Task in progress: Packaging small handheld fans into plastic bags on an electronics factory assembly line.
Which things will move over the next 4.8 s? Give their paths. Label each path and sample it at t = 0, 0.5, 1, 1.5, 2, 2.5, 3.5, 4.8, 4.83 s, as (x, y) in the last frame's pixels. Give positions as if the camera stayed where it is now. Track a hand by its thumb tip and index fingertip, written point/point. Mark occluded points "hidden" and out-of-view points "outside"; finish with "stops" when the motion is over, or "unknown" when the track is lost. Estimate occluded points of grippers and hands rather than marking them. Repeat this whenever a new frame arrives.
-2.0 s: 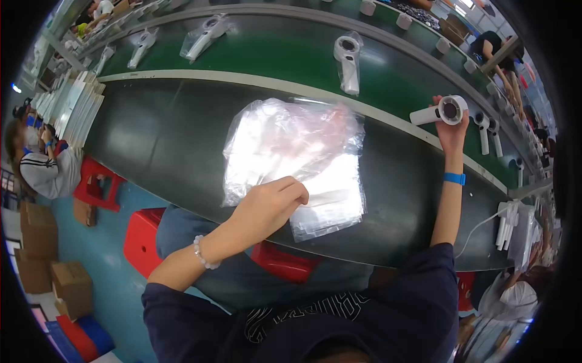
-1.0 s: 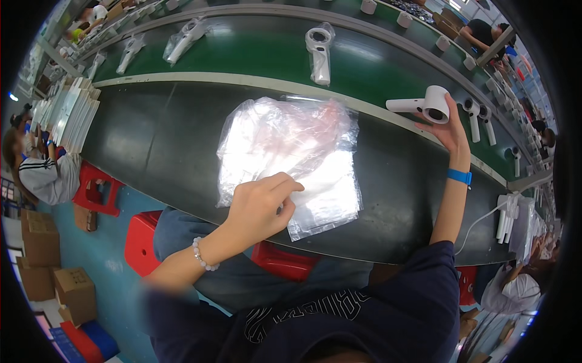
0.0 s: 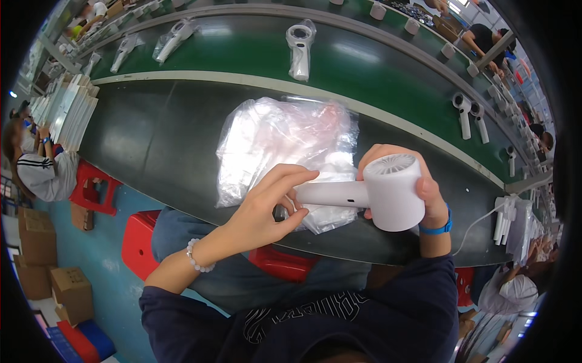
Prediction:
white handheld fan: (373, 193) (342, 198) (328, 210) (335, 204) (323, 211) (298, 208) (398, 85) (371, 101) (371, 101)
white handheld fan: (463, 112) (463, 112) (463, 112) (463, 112) (463, 112) (463, 112) (463, 112) (434, 137) (431, 140)
clear plastic bag: (314, 195) (308, 200) (310, 203) (317, 200) (317, 206) (297, 205) (398, 85) (371, 101) (371, 101)
left hand: (302, 211)/(317, 176) (310, 228)/(325, 181) (310, 244)/(329, 189) (312, 241)/(329, 182) (315, 247)/(333, 186) (300, 234)/(303, 161) (317, 239)/(325, 234) (322, 214)/(326, 208) (320, 213)/(324, 208)
right hand: (424, 183)/(365, 176) (360, 190)/(340, 166) (326, 218)/(331, 179) (336, 205)/(347, 174) (321, 226)/(349, 154) (316, 246)/(313, 180) (402, 57)/(402, 61) (437, 93)/(463, 98) (436, 95)/(462, 101)

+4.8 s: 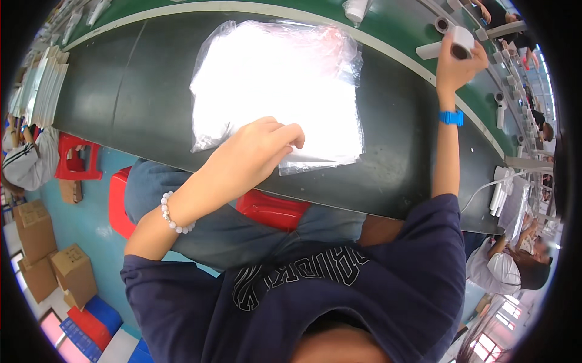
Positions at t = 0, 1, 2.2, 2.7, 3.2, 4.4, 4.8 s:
white handheld fan: (453, 44) (441, 49) (361, 130) (333, 129) (333, 147) outside outside
white handheld fan: (442, 25) (442, 25) (442, 25) (442, 25) (442, 25) (442, 25) outside
clear plastic bag: (318, 136) (319, 135) (316, 130) (327, 138) (339, 157) outside outside
left hand: (292, 149)/(296, 143) (292, 134)/(292, 123) (310, 168)/(327, 102) (312, 190)/(344, 139) (310, 190)/(337, 127) (291, 175)/(306, 163) (288, 166)/(294, 163)
right hand: (443, 32)/(474, 46) (436, 44)/(450, 36) (367, 156)/(362, 95) (343, 162)/(344, 95) (329, 146)/(327, 93) outside outside

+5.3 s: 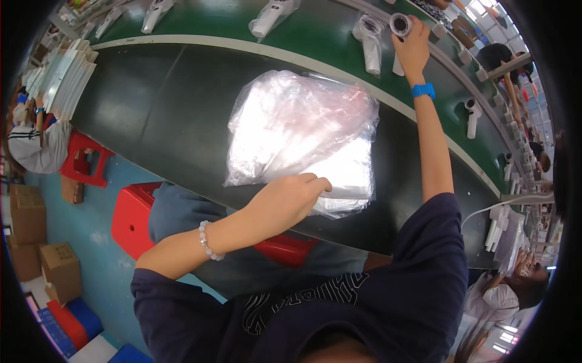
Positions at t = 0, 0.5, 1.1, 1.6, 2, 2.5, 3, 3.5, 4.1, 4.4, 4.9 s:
white handheld fan: (400, 36) (426, 72) (425, 84) (428, 82) (400, 146) (388, 149) (381, 154) (381, 157) (381, 157) (377, 156) (372, 158)
left hand: (319, 197)/(323, 191) (317, 189)/(320, 187) (313, 188)/(317, 188) (313, 183)/(316, 184) (312, 177)/(319, 167) (310, 174)/(329, 152) (318, 176)/(328, 161) (313, 171)/(316, 164) (322, 179)/(337, 156) (326, 186)/(344, 156) (332, 193)/(347, 148)
right hand: (392, 32)/(408, 16) (403, 60)/(434, 59) (402, 75)/(428, 71) (425, 71)/(431, 65) (430, 156)/(412, 108) (394, 169)/(404, 127) (385, 177)/(396, 133) (383, 177)/(396, 140) (381, 181)/(392, 137) (382, 170)/(389, 130) (389, 165)/(382, 132)

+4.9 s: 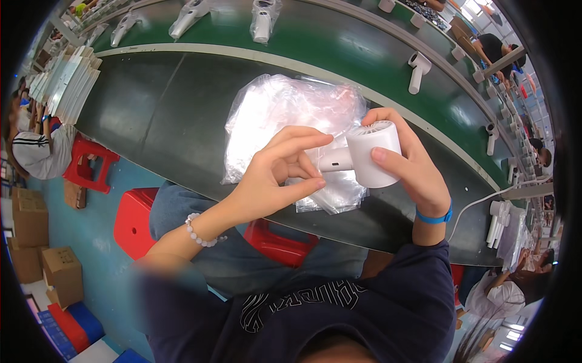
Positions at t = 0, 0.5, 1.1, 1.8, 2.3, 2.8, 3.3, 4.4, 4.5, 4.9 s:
white handheld fan: (361, 155) (348, 158) (378, 146) (340, 181) (351, 180) (334, 161) (313, 162) (321, 176) (325, 175) (325, 185)
clear plastic bag: (321, 165) (318, 165) (333, 168) (329, 178) (328, 182) (325, 170) (311, 173) (321, 180) (325, 186) (323, 191)
left hand: (319, 185)/(332, 141) (317, 189)/(329, 136) (318, 204)/(331, 134) (323, 213)/(343, 157) (325, 211)/(349, 159) (325, 194)/(339, 134) (305, 180)/(282, 74) (322, 168)/(307, 112) (322, 169)/(307, 113) (323, 188)/(320, 114)
right hand: (370, 152)/(364, 124) (374, 160)/(351, 131) (394, 154)/(391, 121) (342, 193)/(353, 153) (362, 187)/(370, 154) (334, 175)/(347, 142) (306, 200)/(297, 164) (343, 172)/(352, 172) (343, 176)/(360, 173) (338, 219)/(351, 176)

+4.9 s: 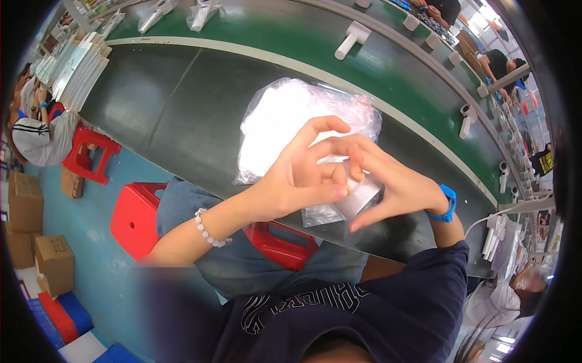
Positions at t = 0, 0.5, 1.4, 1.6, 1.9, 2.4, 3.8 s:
white handheld fan: (355, 192) (355, 177) (365, 34) stops
white handheld fan: (353, 38) (353, 38) (353, 38) (353, 38) (297, 8) outside (396, 184)
clear plastic bag: (353, 198) (353, 187) (365, 34) stops
left hand: (342, 194)/(342, 123) (336, 170)/(332, 115) (323, 226)/(331, 219) (323, 224)/(332, 216) (323, 220)/(336, 209) (332, 200)/(337, 195) (317, 176)/(336, 158)
right hand: (351, 224)/(366, 184) (361, 196)/(384, 160) (387, 29)/(395, 25) (335, 15)/(350, 1) (310, 20)/(325, 7) (304, 4)/(318, 1) (444, 226)/(416, 155)

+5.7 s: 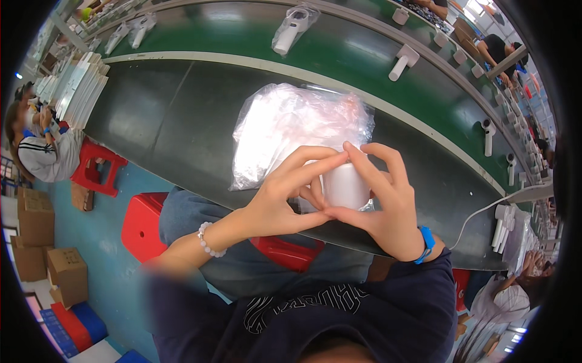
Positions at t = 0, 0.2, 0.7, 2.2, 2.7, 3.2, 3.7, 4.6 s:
white handheld fan: (345, 186) (344, 187) (342, 185) (369, 43) stops
white handheld fan: (404, 60) (404, 60) (404, 60) (363, 48) (351, 34) (336, 37) (345, 52) (401, 107)
clear plastic bag: (329, 189) (334, 190) (343, 188) (369, 43) stops
left hand: (325, 213)/(346, 157) (325, 217)/(347, 164) (329, 210)/(342, 148) (323, 220)/(336, 212) (315, 220)/(334, 211) (311, 200)/(325, 197) (311, 194)/(317, 195) (303, 182)/(302, 179)
right hand: (334, 213)/(346, 156) (329, 212)/(341, 138) (348, 219)/(342, 147) (361, 33)/(372, 22) (350, 29)/(358, 9) (332, 36)/(342, 13) (341, 51)/(359, 33) (405, 111)/(413, 79)

